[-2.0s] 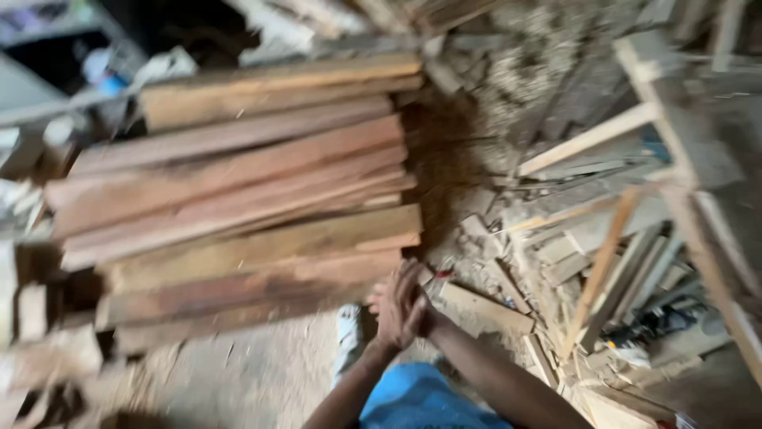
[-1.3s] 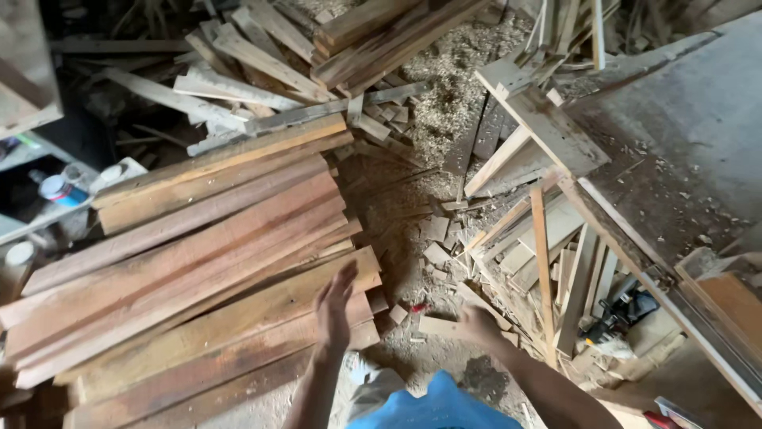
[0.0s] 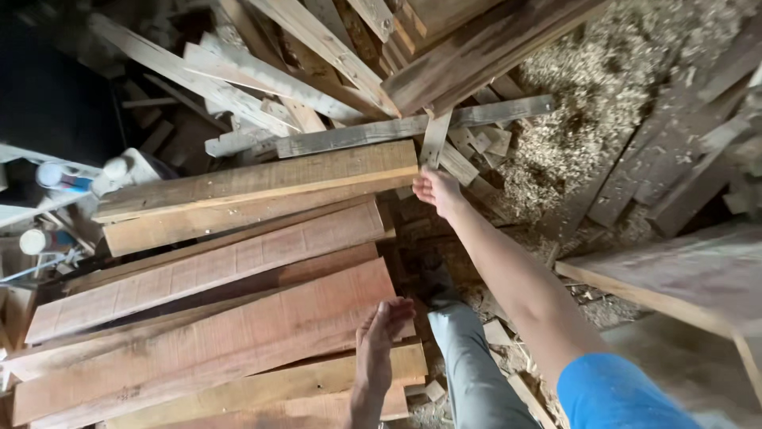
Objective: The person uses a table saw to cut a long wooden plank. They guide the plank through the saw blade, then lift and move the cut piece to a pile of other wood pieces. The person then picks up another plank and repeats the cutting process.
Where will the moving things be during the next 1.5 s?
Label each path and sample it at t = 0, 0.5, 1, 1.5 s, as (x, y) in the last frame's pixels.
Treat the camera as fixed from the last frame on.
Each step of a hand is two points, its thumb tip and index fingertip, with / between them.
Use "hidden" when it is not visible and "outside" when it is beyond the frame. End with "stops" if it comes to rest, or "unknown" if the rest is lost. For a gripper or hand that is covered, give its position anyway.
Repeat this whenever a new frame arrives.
long dark brown wooden plank: (500, 45) (478, 24) (567, 4) (601, 142)
left hand: (384, 305)/(408, 302) (394, 281)/(414, 280) (418, 231)/(427, 235) (461, 281)/(442, 284)
right hand: (422, 167)/(418, 175) (416, 73)/(412, 95) (466, 128)/(460, 140) (461, 275)/(430, 271)

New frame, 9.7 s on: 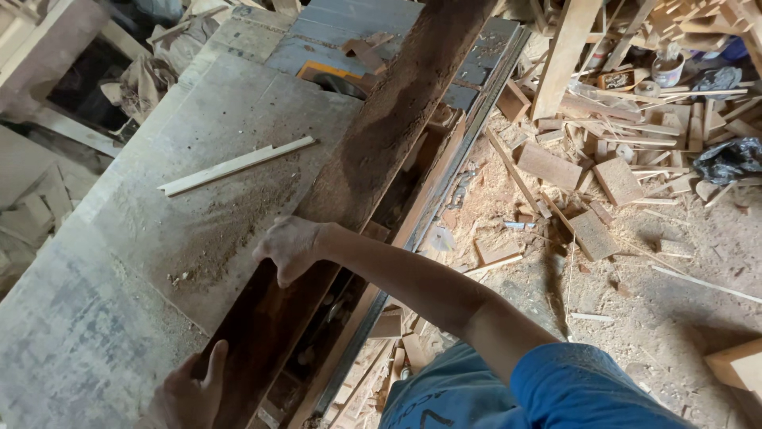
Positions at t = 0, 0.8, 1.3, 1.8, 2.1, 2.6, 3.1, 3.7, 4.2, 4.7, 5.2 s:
left hand: (223, 342)/(215, 379) (223, 341)/(221, 359) (222, 345)/(214, 358) (223, 344)/(215, 360) (224, 344)/(211, 356) (225, 345)/(209, 357) (227, 348)/(209, 361) (222, 348)/(207, 359) stops

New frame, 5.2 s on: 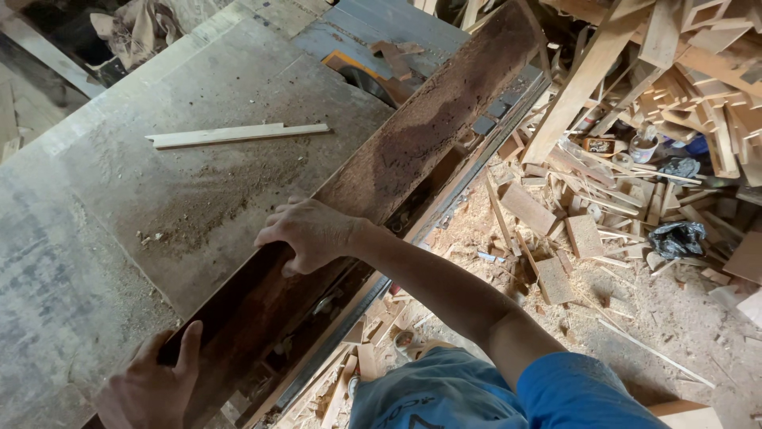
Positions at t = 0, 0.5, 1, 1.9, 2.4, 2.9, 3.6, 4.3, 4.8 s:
long dark brown wooden plank: (319, 238) (319, 237) (317, 237) (316, 241) (317, 239) (317, 240) (317, 241) (312, 243) (265, 249)
left hand: (198, 325)/(168, 331) (199, 325)/(172, 331) (197, 323)/(172, 330) (200, 325)/(169, 329) (202, 325)/(172, 328) (202, 323)/(174, 329) (203, 324)/(174, 327) (208, 324)/(178, 329) (156, 328)/(121, 333)
right hand: (284, 276)/(256, 247) (285, 275)/(257, 245) (285, 275)/(257, 246) (287, 276)/(257, 247) (286, 275)/(258, 244) (287, 275)/(258, 245) (288, 275)/(259, 245) (265, 276)/(297, 234) (217, 283)/(251, 234)

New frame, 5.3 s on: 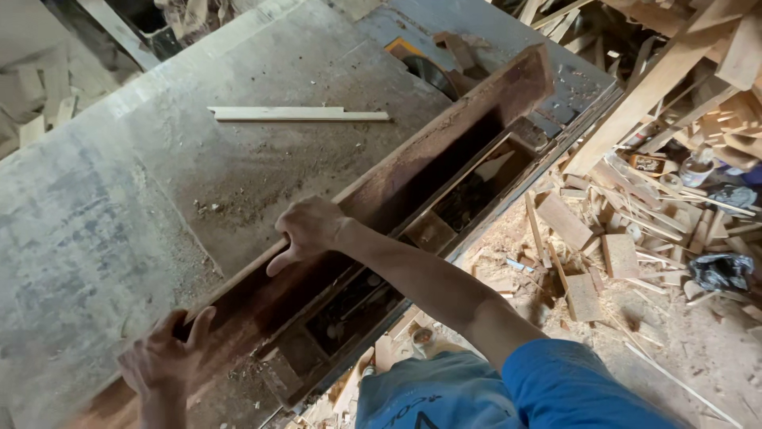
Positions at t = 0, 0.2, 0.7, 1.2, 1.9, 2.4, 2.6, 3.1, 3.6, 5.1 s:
long dark brown wooden plank: (307, 255) (307, 262) (306, 270) (292, 282) (305, 265) (297, 276) (396, 233) (433, 241) (292, 290) (325, 234)
wooden crosscut sled with box fence: (367, 286) (367, 286) (367, 286) (367, 286) (367, 286) (367, 286) (367, 286) (367, 286) (367, 286) (376, 251)
left hand: (209, 311)/(191, 317) (216, 313)/(204, 319) (211, 312)/(208, 322) (209, 316)/(207, 336) (203, 316)/(207, 332) (209, 309)/(192, 340) (300, 230)/(285, 253) (329, 247)/(325, 229) (330, 311)/(278, 248) (372, 243)/(331, 191)
right hand: (269, 276)/(303, 238) (270, 279)/(302, 242) (266, 272)/(292, 251) (270, 271)/(287, 260) (278, 265)/(287, 254) (276, 266)/(287, 251) (375, 215)/(389, 207) (408, 222)/(419, 218) (283, 242)/(273, 234) (396, 227)/(393, 204)

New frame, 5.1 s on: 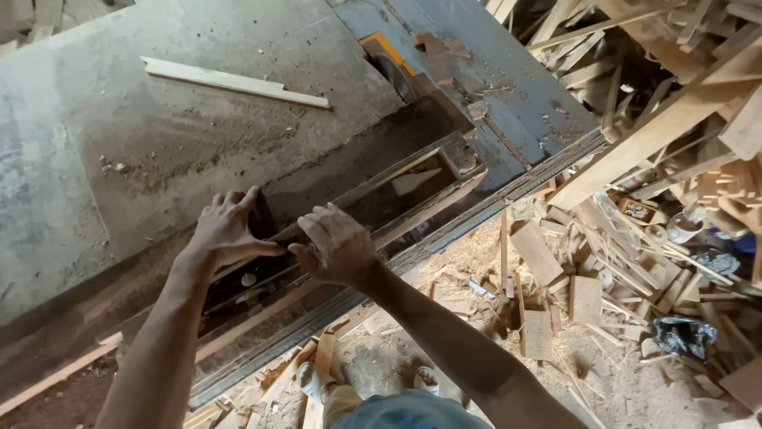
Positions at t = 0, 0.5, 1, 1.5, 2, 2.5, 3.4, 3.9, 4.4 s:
long dark brown wooden plank: (220, 238) (218, 231) (217, 227) (219, 229) (219, 225) (217, 222) (217, 211) (213, 207) (211, 203)
wooden crosscut sled with box fence: (286, 262) (281, 255) (277, 252) (277, 250) (278, 247) (276, 243) (272, 233) (268, 229) (267, 224)
left hand: (282, 254)/(255, 188) (283, 243)/(251, 181) (282, 242)/(251, 179) (280, 236)/(250, 176) (280, 233)/(246, 174) (278, 229)/(246, 170) (275, 223)/(244, 164) (272, 219)/(242, 160) (270, 215)/(240, 156)
right hand: (293, 247)/(299, 220) (290, 234)/(294, 212) (289, 231)/(295, 208) (287, 229)/(295, 205) (287, 223)/(293, 202) (285, 219)/(292, 198) (279, 212)/(284, 191) (277, 207)/(281, 186) (273, 204)/(280, 183)

